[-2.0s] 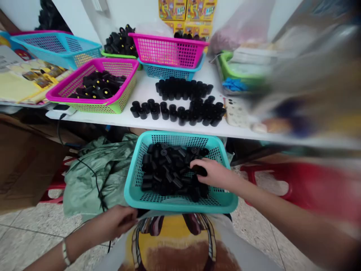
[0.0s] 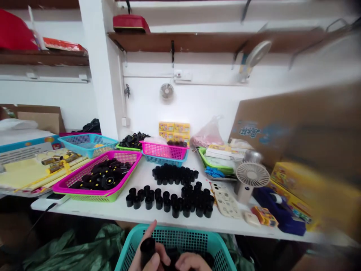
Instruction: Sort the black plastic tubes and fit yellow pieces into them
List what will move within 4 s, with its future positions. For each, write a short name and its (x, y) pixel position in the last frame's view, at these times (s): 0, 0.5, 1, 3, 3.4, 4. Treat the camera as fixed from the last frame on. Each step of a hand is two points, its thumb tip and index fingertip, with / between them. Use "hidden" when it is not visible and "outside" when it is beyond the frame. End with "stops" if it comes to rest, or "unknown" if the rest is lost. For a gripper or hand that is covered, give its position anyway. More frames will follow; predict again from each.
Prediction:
bundle of black plastic tubes: hidden hidden outside hidden (140, 249) (155, 249)

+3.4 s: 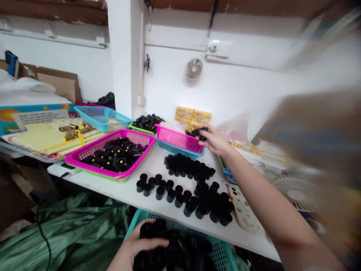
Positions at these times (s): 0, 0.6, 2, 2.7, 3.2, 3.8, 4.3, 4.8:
bundle of black plastic tubes: (151, 245) (169, 254) (158, 245) (169, 261) (167, 267) outside (162, 257) (154, 240)
left hand: (160, 266)/(168, 244) outside/(186, 252) (170, 262)/(173, 240) outside/(181, 259) outside/(183, 270) outside unknown
right hand: (198, 131)/(197, 127) (203, 262)/(193, 266) outside outside outside (184, 270)/(171, 232) (194, 128)/(194, 127) (183, 126)/(184, 128)

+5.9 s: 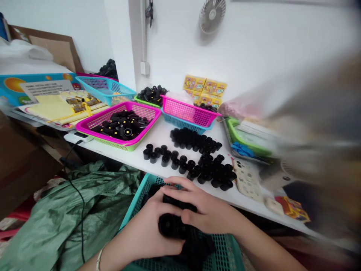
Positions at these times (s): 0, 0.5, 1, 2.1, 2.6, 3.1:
bundle of black plastic tubes: (175, 215) (173, 173) (176, 161) (177, 160) (179, 142) (185, 142)
cluster of upright black tubes: (195, 166) (195, 166) (195, 166) (194, 164) (194, 145) (194, 143)
left hand: (180, 240)/(192, 223) (176, 176)/(177, 168) (171, 169)/(176, 155) (181, 171)/(163, 141) (182, 152)/(165, 129) (198, 157)/(186, 133)
right hand: (178, 220)/(162, 191) (175, 197)/(171, 181) (170, 187)/(168, 171) (192, 181)/(218, 156) (187, 159)/(207, 139) (196, 158)/(213, 139)

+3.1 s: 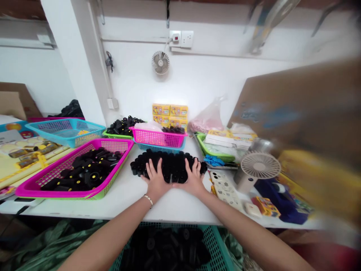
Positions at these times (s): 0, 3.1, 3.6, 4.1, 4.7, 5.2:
pink basket with black tubes and a plastic bag: (159, 137) (130, 132) (73, 163) (83, 163) stops
handful of black plastic tubes: hidden hidden hidden hidden (99, 145) (93, 186)
left hand: (177, 182)/(160, 159) (118, 129)/(124, 133) (21, 170)/(42, 170) (57, 140)/(53, 139) (103, 153)/(99, 149) (101, 177)/(106, 164)
right hand: (175, 183)/(186, 159) (151, 139)/(157, 135) (154, 248)/(150, 253) outside outside (185, 266)/(182, 249)

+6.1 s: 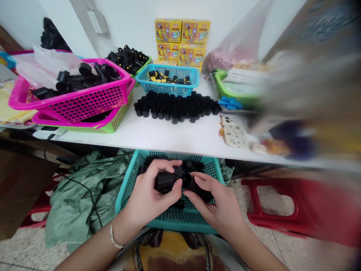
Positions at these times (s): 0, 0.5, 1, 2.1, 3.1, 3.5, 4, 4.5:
handful of black plastic tubes: (166, 180) (148, 166) (158, 172) hidden (153, 174) (151, 168) (163, 174) (162, 176)
black plastic tube: (199, 187) (197, 151) (186, 130) stops
black plastic tube: hidden hidden (199, 157) (180, 186) (201, 125) stops
left hand: (179, 182)/(173, 172) (162, 162)/(155, 160) (168, 170)/(161, 164) (178, 199)/(182, 177) (151, 164)/(154, 170) (148, 161)/(149, 168) (159, 170)/(162, 174) (158, 171)/(163, 176)
right hand: (189, 191)/(193, 185) (190, 157)/(195, 148) (201, 158)/(208, 142) (185, 190)/(168, 177) (186, 132)/(190, 127) (175, 180)/(172, 172) (171, 190)/(176, 174) (171, 191)/(173, 183)

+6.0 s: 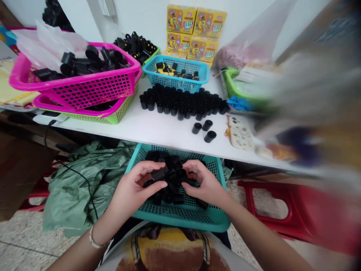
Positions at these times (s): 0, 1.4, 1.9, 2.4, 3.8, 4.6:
black plastic tube: (159, 175) (185, 123) stops
handful of black plastic tubes: hidden (105, 51) (108, 56) (72, 42) (173, 165) (166, 166)
black plastic tube: hidden hidden hidden hidden (209, 176) (191, 175)
left hand: (164, 183)/(159, 170) (116, 61)/(114, 46) (116, 61)/(117, 62) (83, 46)/(85, 35) (178, 171)/(176, 161) (172, 169)/(171, 161)
right hand: (185, 184)/(184, 170) (187, 128)/(187, 120) unknown

